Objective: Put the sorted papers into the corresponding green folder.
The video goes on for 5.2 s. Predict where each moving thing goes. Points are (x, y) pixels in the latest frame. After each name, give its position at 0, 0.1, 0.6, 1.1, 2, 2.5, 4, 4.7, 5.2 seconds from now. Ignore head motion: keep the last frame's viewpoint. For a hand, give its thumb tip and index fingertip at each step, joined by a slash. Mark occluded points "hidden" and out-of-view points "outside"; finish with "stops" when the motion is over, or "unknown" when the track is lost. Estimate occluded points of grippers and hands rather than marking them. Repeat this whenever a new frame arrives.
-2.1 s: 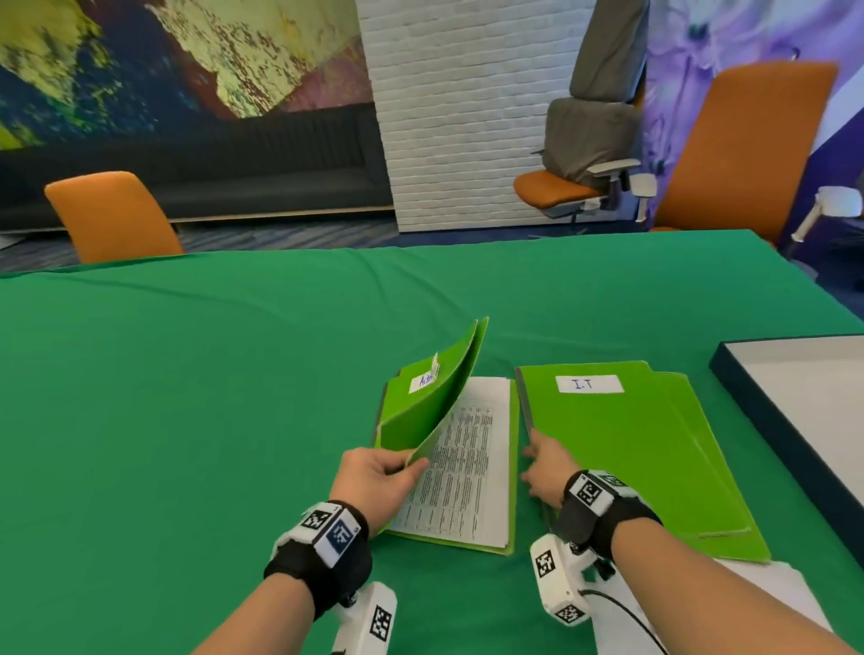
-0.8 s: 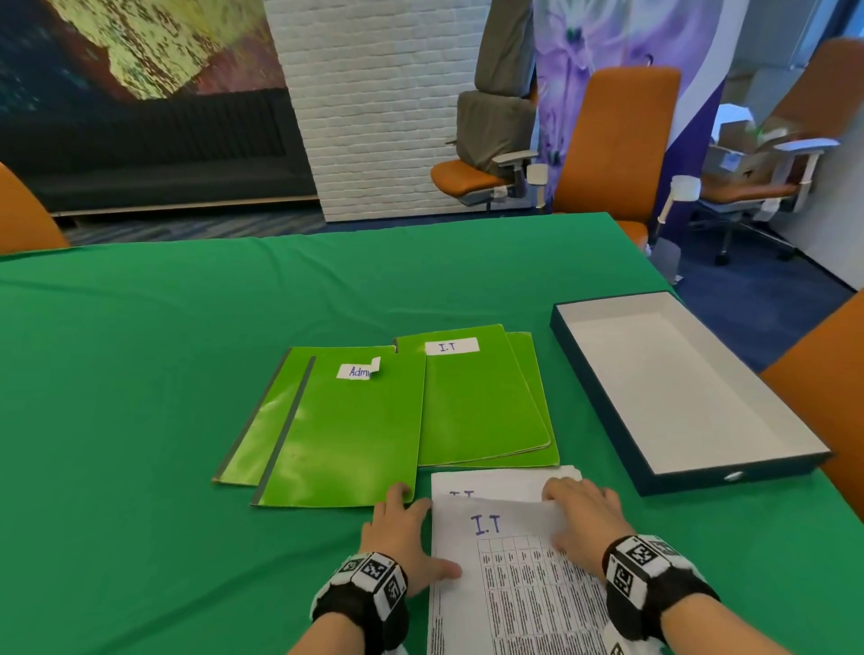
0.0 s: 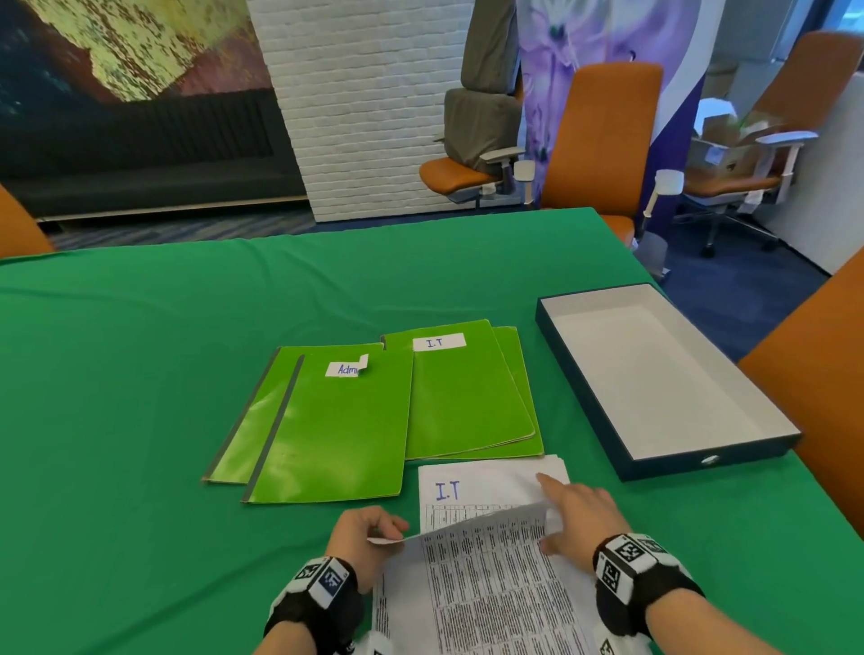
green folder labelled I.T: (462, 389) (462, 389) (462, 389) (462, 389) (462, 389) (462, 389) (462, 389) (462, 389) (444, 380)
printed sheets marked I.T: (486, 583) (487, 580) (492, 577) (478, 590) (469, 514) (463, 478) (542, 378) (557, 353) (552, 345)
left hand: (383, 558)/(394, 549) (389, 558)/(397, 548) (421, 556)/(419, 528) (392, 566)/(399, 557) (376, 479)/(362, 472) (363, 435)/(349, 443) (429, 465)/(429, 429) (423, 449)/(434, 435) (419, 426)/(424, 430)
right hand: (533, 542)/(536, 468) (542, 543)/(532, 478) (550, 526)/(517, 477) (549, 539)/(545, 470) (516, 455)/(517, 429) (536, 431)/(535, 406) (600, 399)/(587, 387) (608, 374)/(601, 361) (614, 371)/(609, 358)

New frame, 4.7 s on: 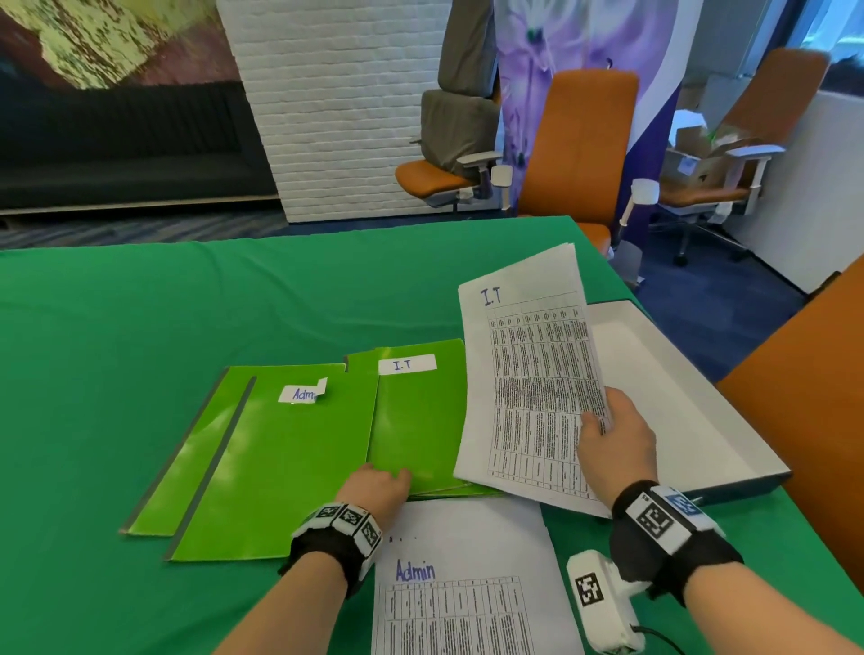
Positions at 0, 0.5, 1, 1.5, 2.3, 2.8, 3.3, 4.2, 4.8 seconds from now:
green folder labelled I.T: (424, 419) (409, 412) (388, 441) (324, 420) (427, 432) stops
printed sheets marked I.T: (533, 381) (528, 374) (513, 399) (420, 441) hidden hidden hidden hidden hidden
printed sheets marked Admin: (470, 592) (470, 592) (470, 592) (470, 592) (464, 605) (473, 612) (441, 517) (418, 464) (416, 430)
left hand: (384, 490)/(397, 472) (378, 466)/(385, 469) (355, 480)/(355, 458) (350, 488)/(348, 453) (401, 546)/(382, 539) (411, 626)/(410, 597) (355, 438)/(334, 426) (342, 471)/(333, 438) (281, 555)/(286, 486)
right hand: (590, 410)/(582, 395) (596, 408)/(590, 392) (574, 418)/(560, 401) (480, 434)/(482, 401) (510, 566)/(528, 496) (518, 601)/(539, 540) (500, 456)/(498, 454) (497, 494)/(488, 467) (472, 442)/(465, 426)

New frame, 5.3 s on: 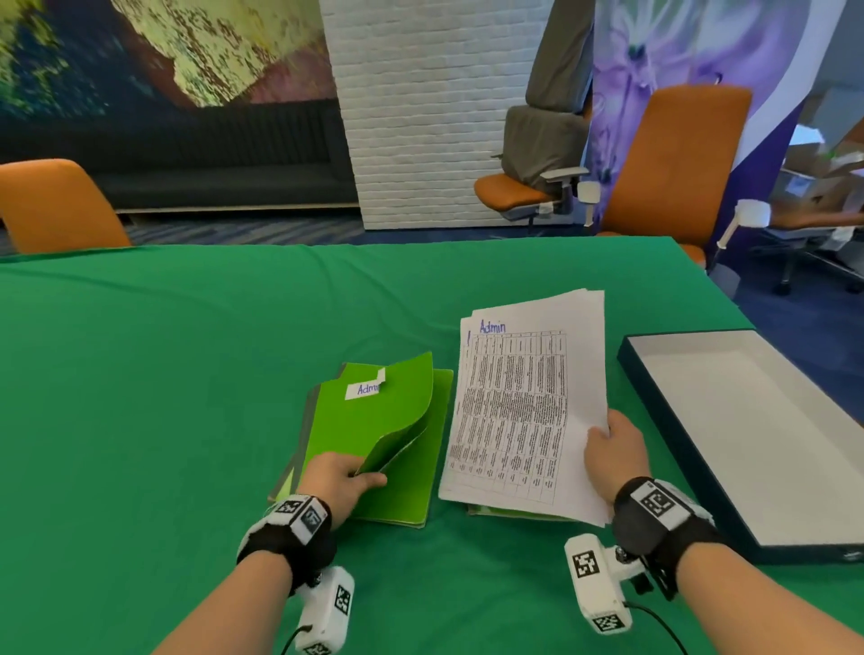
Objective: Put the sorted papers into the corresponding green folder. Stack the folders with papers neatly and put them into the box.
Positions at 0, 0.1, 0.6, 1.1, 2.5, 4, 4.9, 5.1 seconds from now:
green folder labelled Admin: (371, 435) (371, 442) (358, 449) (348, 397) (386, 456) (338, 363) (381, 279) (367, 272)
green folder labelled I.T: (520, 513) (520, 513) (520, 513) (520, 513) (533, 440) (459, 378) (547, 331) (597, 285)
plain green folder: hidden hidden hidden hidden hidden (353, 373) (383, 403) (368, 403)
green folder with grey spine and white label: (440, 392) (440, 392) (440, 392) (440, 392) (392, 359) (353, 245) (370, 246) (360, 233)
printed sheets marked Admin: (529, 405) (523, 407) (442, 365) (400, 429) hidden hidden hidden hidden
left hand: (386, 471)/(373, 485) (372, 466)/(350, 488) (329, 444)/(337, 436) (338, 436)/(343, 427) (356, 466)/(314, 462) (362, 392)/(357, 384) (326, 387)/(316, 389) (295, 384)/(286, 383)
right hand: (599, 431)/(585, 418) (594, 429)/(579, 415) (516, 373)/(502, 365) (453, 429)/(446, 423) (596, 445)/(595, 448) (550, 389)/(542, 368) (603, 357)/(622, 334) (637, 326)/(679, 301)

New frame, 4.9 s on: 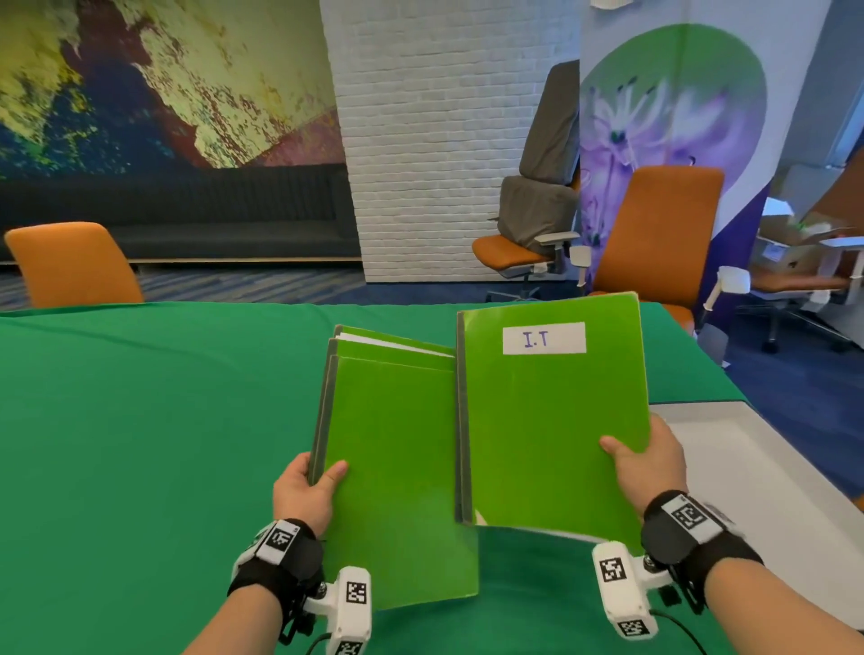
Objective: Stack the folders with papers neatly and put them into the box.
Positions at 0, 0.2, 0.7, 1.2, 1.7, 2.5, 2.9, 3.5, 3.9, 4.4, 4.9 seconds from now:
green folder labelled Admin: (394, 354) (383, 348) (504, 303) hidden hidden hidden hidden hidden hidden hidden hidden
green folder labelled I.T: (553, 416) (595, 377) (642, 374) hidden hidden hidden hidden hidden hidden hidden hidden
plain green folder: (397, 479) (383, 479) (508, 462) (583, 579) (589, 593) (560, 539) (698, 422) (790, 516) (785, 515) (790, 518) (785, 525)
green folder with grey spine and white label: (394, 339) (385, 329) (508, 277) hidden hidden hidden hidden hidden hidden hidden hidden
shallow dark box with white inside: (763, 500) (763, 500) (763, 500) (763, 500) (763, 500) (763, 500) (763, 500) (763, 500) (763, 500) (763, 500) (839, 516)
left hand: (343, 463)/(333, 464) (314, 461)/(305, 459) (422, 441)/(413, 448) (527, 555)/(462, 480) (531, 522)/(501, 447) (478, 577)/(472, 543) (622, 472)/(609, 465) (739, 544)/(714, 546) (741, 548)/(702, 548) (723, 536)/(704, 542) (713, 548)/(707, 543)
right hand: (604, 437)/(621, 415) (635, 410)/(672, 387) (680, 573)/(634, 493) (649, 569)/(676, 511) (671, 539)/(661, 455) (660, 622)/(655, 591) (831, 505)/(820, 478) outside outside outside outside

